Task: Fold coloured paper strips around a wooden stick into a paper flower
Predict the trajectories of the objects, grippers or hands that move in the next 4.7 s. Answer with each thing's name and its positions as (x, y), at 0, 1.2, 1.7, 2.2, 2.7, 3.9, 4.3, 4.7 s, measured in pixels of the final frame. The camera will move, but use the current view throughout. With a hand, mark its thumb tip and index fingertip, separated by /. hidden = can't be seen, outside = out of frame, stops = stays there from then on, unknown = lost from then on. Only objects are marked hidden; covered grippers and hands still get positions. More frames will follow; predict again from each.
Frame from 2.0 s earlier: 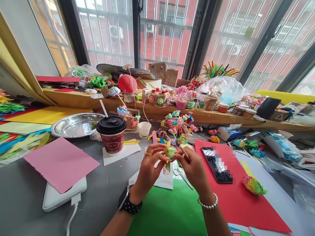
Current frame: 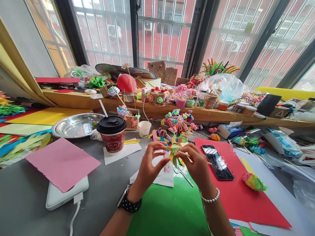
multicoloured paper flower: (174, 151) (165, 149) (164, 150) (165, 152) (167, 158) (165, 157) (166, 157) (166, 159)
thin wooden stick: (186, 155) (200, 163) (201, 167) (198, 162) (187, 161) stops
left hand: (168, 158)/(165, 147) (166, 156)/(161, 142) (167, 157)/(163, 144) (169, 159)/(165, 148) (165, 159)/(166, 160) stops
right hand: (180, 153)/(178, 156) (180, 152)/(175, 148) (171, 156)/(170, 154) (170, 156)/(169, 157) (166, 159)/(166, 161) stops

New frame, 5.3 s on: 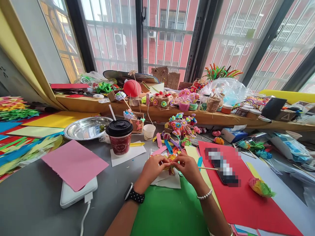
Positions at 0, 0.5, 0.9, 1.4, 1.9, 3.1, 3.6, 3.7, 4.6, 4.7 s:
multicoloured paper flower: (171, 162) (171, 162) (171, 162) (171, 162) (171, 163) (173, 163) (172, 163) (172, 163) (166, 157) (166, 156)
thin wooden stick: (198, 167) (199, 169) (196, 167) (203, 178) (203, 173) (201, 172) (202, 175) (201, 174) (186, 166) (186, 165)
left hand: (170, 164)/(170, 166) (171, 165)/(170, 166) (171, 164)/(170, 165) (167, 165)/(170, 166) (170, 165)/(171, 166) (169, 166)/(171, 166) (169, 165)/(171, 166) (170, 165)/(171, 165) (163, 149)/(169, 153) (163, 149)/(168, 154)

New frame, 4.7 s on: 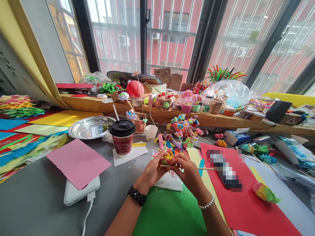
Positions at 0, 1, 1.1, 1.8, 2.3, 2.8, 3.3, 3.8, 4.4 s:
multicoloured paper flower: (168, 157) (163, 159) (163, 160) (163, 159) (162, 161) (165, 159) (166, 152) stops
thin wooden stick: (188, 167) (182, 168) (182, 168) (183, 167) (193, 166) (196, 167) (198, 167) (198, 166) (195, 166)
left hand: (165, 150)/(171, 155) (164, 152)/(166, 150) (164, 152)/(166, 151) (165, 151)/(166, 155) (163, 152)/(166, 154) (163, 148)/(169, 148) (173, 160)/(165, 141) (173, 165)/(170, 145) (171, 161)/(169, 148)
right hand: (171, 166)/(170, 167) (167, 168)/(167, 170) (167, 168)/(167, 170) (168, 167)/(167, 168) (172, 167)/(173, 163) (174, 164)/(173, 163) (176, 163)/(175, 161) (178, 161)/(178, 163) (177, 163)/(177, 164)

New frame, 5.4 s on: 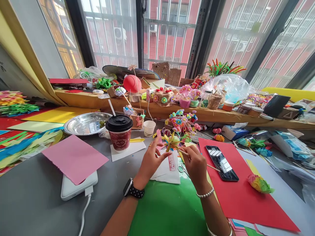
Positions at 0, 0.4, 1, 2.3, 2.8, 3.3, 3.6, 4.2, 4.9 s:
multicoloured paper flower: (172, 143) (171, 147) (172, 149) (173, 172) (175, 179) (173, 176) (174, 174) (173, 174) (174, 168)
thin wooden stick: (198, 161) (192, 159) (188, 160) (189, 176) (190, 178) (192, 165) (192, 165) (192, 165) (192, 161)
left hand: (169, 152)/(161, 136) (170, 154)/(172, 151) (170, 155)/(172, 153) (175, 164)/(172, 163) (174, 167)/(173, 167) (174, 165)/(171, 164) (173, 166)/(171, 164) (171, 166)/(169, 165) (171, 161)/(171, 162)
right hand: (182, 150)/(179, 150) (180, 150)/(178, 155) (176, 153)/(174, 157) (175, 161)/(178, 163) (176, 166)/(177, 165) (174, 164)/(177, 164) (173, 162)/(176, 163) (174, 163)/(176, 165) (176, 159)/(177, 161)

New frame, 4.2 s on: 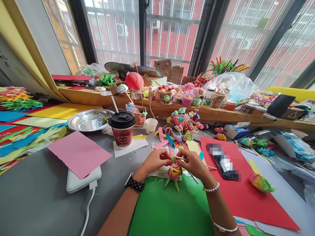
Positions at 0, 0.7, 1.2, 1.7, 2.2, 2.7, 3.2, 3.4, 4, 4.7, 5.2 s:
multicoloured paper flower: (174, 171) (175, 165) (175, 163) (175, 162) (174, 154) (174, 153) (173, 153) (173, 153) (173, 154) (169, 164) (169, 161)
thin wooden stick: (194, 163) (194, 159) (191, 157) (191, 157) (192, 156) (192, 156) (189, 155) (196, 158) (197, 159) (195, 158) (193, 160)
left hand: (173, 163)/(170, 162) (173, 158)/(173, 159) (176, 155)/(174, 155) (176, 155)/(174, 153) (178, 162)/(177, 148) (179, 160)/(175, 151) (178, 161)/(175, 150) (179, 160)/(175, 151) (180, 161)/(178, 150) (173, 151)/(171, 154) (172, 147)/(170, 150)
right hand: (176, 160)/(177, 162) (177, 157)/(178, 158) (178, 154)/(179, 156) (180, 153)/(177, 154) (183, 151)/(179, 147) (182, 151)/(179, 149) (181, 152)/(178, 150) (180, 152)/(177, 150) (180, 153)/(176, 148) (177, 157)/(173, 155) (177, 156)/(173, 156)

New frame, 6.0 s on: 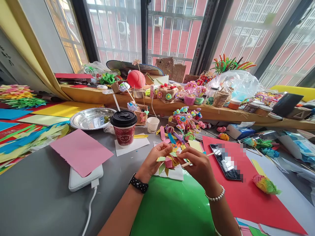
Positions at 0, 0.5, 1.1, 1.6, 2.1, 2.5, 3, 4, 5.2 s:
multicoloured paper flower: (170, 161) (170, 161) (168, 161) (169, 166) (169, 167) (165, 163) (167, 159) (167, 145) (173, 156)
thin wooden stick: (197, 160) (197, 159) (197, 160) (189, 155) (189, 157) (191, 158) (191, 157) (202, 140) (194, 161)
left hand: (174, 147)/(171, 151) (173, 147)/(170, 151) (171, 147)/(170, 151) (174, 152)/(174, 154) (173, 151)/(174, 154) (175, 151)/(179, 154) (175, 159)/(178, 159) (175, 156)/(171, 136) (178, 167)/(180, 150)
right hand: (180, 158)/(177, 160) (179, 158)/(174, 156) (180, 159)/(175, 156) (184, 163)/(170, 156) (184, 163)/(170, 158) (180, 157)/(175, 149) (181, 154)/(179, 156) (201, 143)/(194, 144) (180, 164)/(180, 162)

